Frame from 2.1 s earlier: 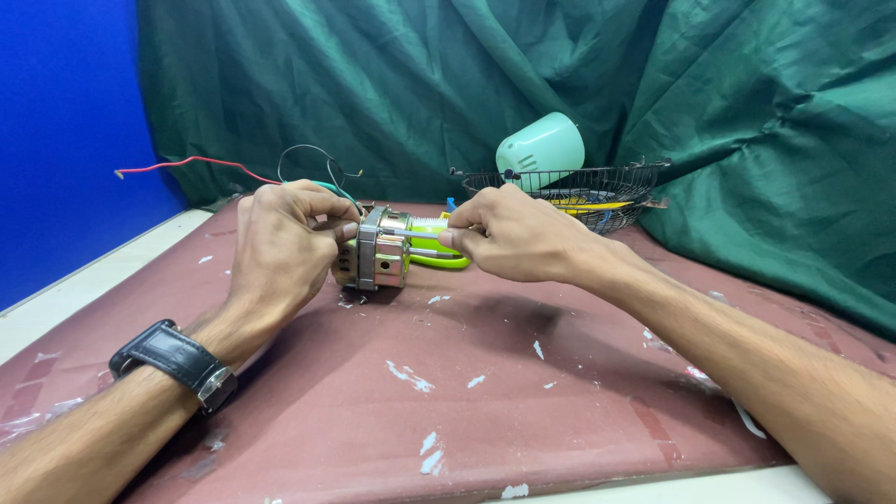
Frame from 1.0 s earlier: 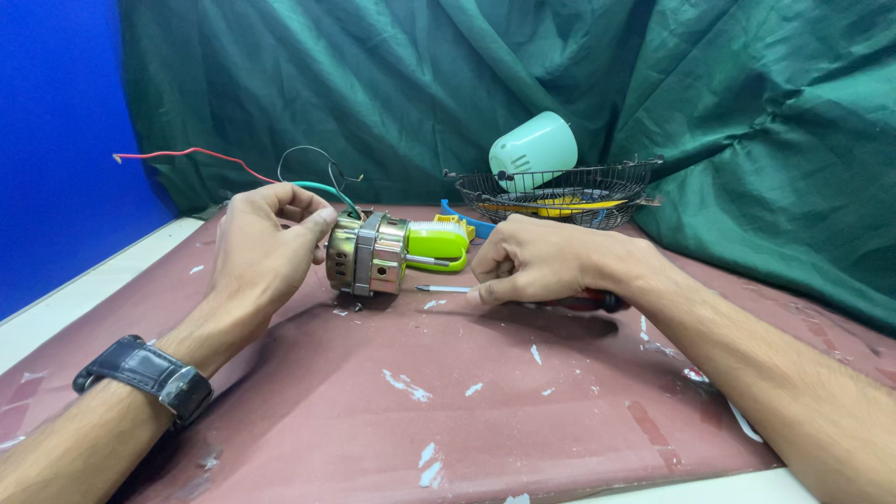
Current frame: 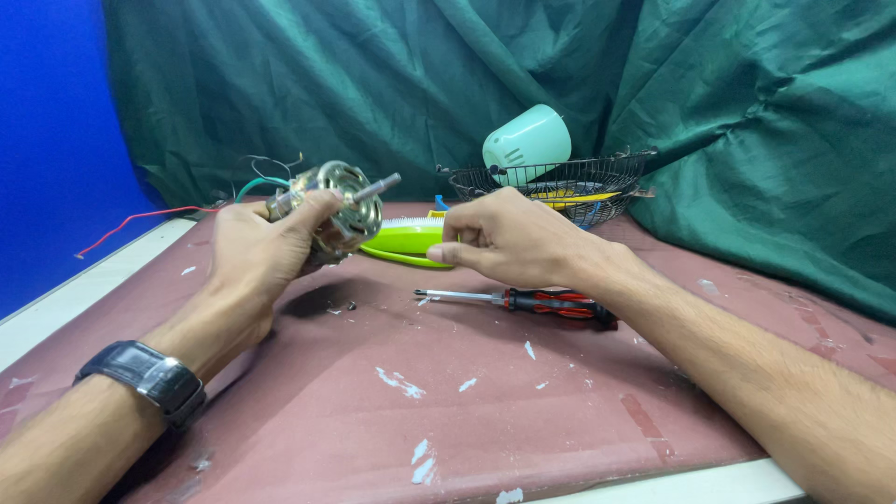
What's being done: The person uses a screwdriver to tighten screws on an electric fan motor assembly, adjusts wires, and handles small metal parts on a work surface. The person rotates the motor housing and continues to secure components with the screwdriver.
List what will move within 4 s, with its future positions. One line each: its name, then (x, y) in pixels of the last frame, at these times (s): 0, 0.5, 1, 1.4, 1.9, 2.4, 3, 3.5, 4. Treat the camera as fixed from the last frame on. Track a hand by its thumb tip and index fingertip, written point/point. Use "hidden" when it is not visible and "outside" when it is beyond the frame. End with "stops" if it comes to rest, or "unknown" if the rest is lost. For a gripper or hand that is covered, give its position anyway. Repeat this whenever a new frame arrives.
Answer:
metal fan motor with wires: (330, 210) (356, 198) (355, 199) (353, 200) (351, 200) (343, 206) (337, 207) (329, 198) (329, 195)
left hand: (333, 196)/(338, 221) (363, 201)/(356, 193) (361, 207)/(344, 189) (372, 213)/(352, 186) (371, 216)/(351, 185) (362, 216)/(344, 192) (358, 217)/(339, 189) (354, 214)/(330, 181) (355, 218)/(332, 176)
right hand: (433, 256)/(459, 253) (403, 202)/(409, 173) (413, 194)/(414, 191) (414, 215)/(418, 195) (428, 193)/(445, 242) (406, 221)/(419, 213) (415, 210)/(414, 240) (444, 208)/(418, 246) (425, 196)/(423, 228)

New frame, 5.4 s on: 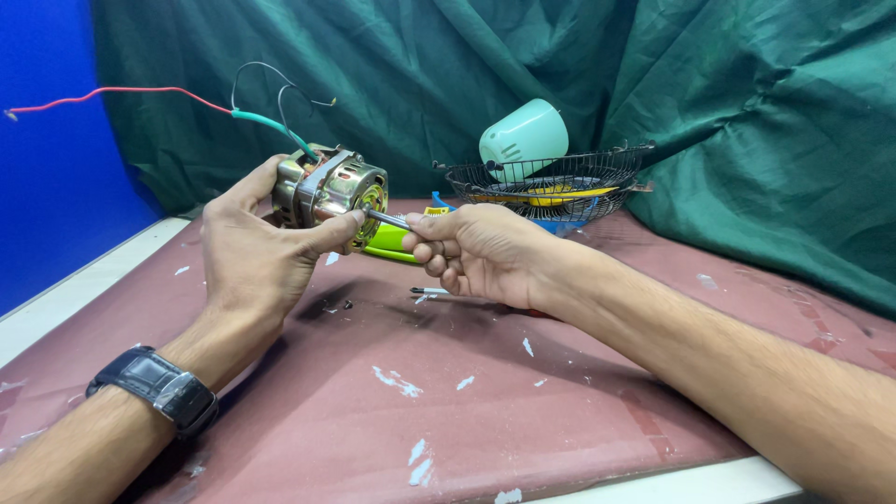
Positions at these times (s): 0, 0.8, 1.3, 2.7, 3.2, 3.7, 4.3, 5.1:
metal fan motor with wires: (332, 196) (328, 196) (325, 201) (306, 241) stops
lime green scrub brush: (392, 242) (392, 242) (392, 242) (365, 240) stops
yellow plastic casing half: hidden hidden hidden (424, 233) (435, 260) (426, 263) stops
black wire fan grille: (557, 206) (557, 206) (557, 206) (557, 206) (557, 206) (557, 206) (557, 206) (536, 195)
yellow fan blade: (552, 195) (552, 195) (552, 195) (552, 195) (552, 195) (552, 195) (543, 192) (533, 189)
left hand: (357, 219)/(334, 171) (354, 217)/(331, 168) (351, 214)/(330, 185) (323, 246)/(305, 247) (323, 244)/(310, 241) (326, 256)/(308, 248) (313, 244)/(294, 240) (318, 249)/(283, 233)
right hand: (404, 218)/(408, 243) (411, 209)/(407, 226) (416, 228)/(422, 229) (432, 252)/(392, 218) (475, 260)/(460, 248) (492, 234)/(460, 225) (513, 175)/(502, 179) (562, 190)/(584, 158)

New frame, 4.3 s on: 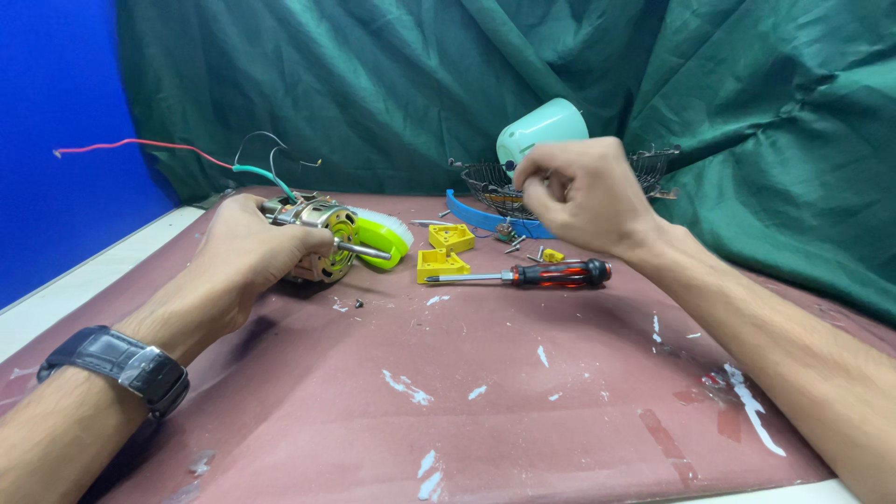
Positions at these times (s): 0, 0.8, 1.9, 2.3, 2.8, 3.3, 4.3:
mint green motor cover: (542, 133) (556, 140) (521, 115) (516, 125) (525, 140) (530, 145) (522, 95)
black fan grille with clips: (504, 181) (557, 161) (536, 166) (538, 172) (540, 179) stops
black wire fan grille: (507, 207) (557, 200) (554, 211) stops
left hand: (326, 241)/(308, 235) (332, 246)/(296, 228) (302, 170)/(236, 146) (307, 171)/(276, 141) (309, 194)/(265, 171) (328, 208)/(258, 189) (341, 232)/(284, 225)
right hand: (534, 179)/(523, 182) (584, 195)/(608, 163) (576, 174)/(578, 149) (579, 184)/(584, 162) (563, 121)/(573, 117) (554, 146)/(570, 143) (551, 81)/(558, 87)

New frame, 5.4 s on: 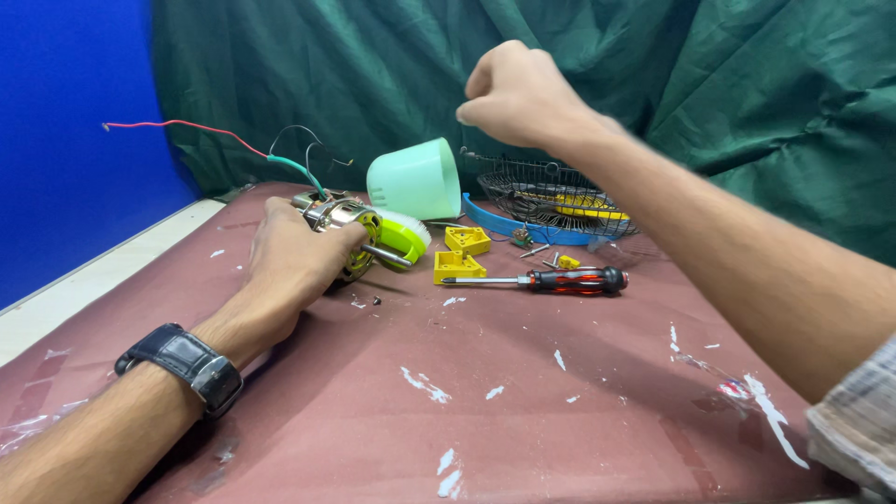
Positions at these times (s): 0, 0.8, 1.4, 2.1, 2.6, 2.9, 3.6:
metal fan motor with wires: (339, 234) (337, 234) (338, 234) (331, 231) (304, 163) (306, 183) (354, 209)
black fan grille with clips: (546, 183) (591, 154) (573, 189) (585, 108) (513, 155) (523, 136) (419, 124)
left hand: (360, 228)/(303, 221) (358, 229)/(301, 220) (361, 236)/(300, 222) (354, 231)/(323, 233) (275, 120)/(303, 143) (280, 133)/(320, 154) (320, 163)/(355, 195)
right hand: (467, 115)/(478, 102) (604, 114)/(618, 105) (575, 192)/(591, 181) (592, 140)/(593, 118) (562, 203)/(568, 186) (593, 175)/(573, 165) (482, 192)/(476, 165)

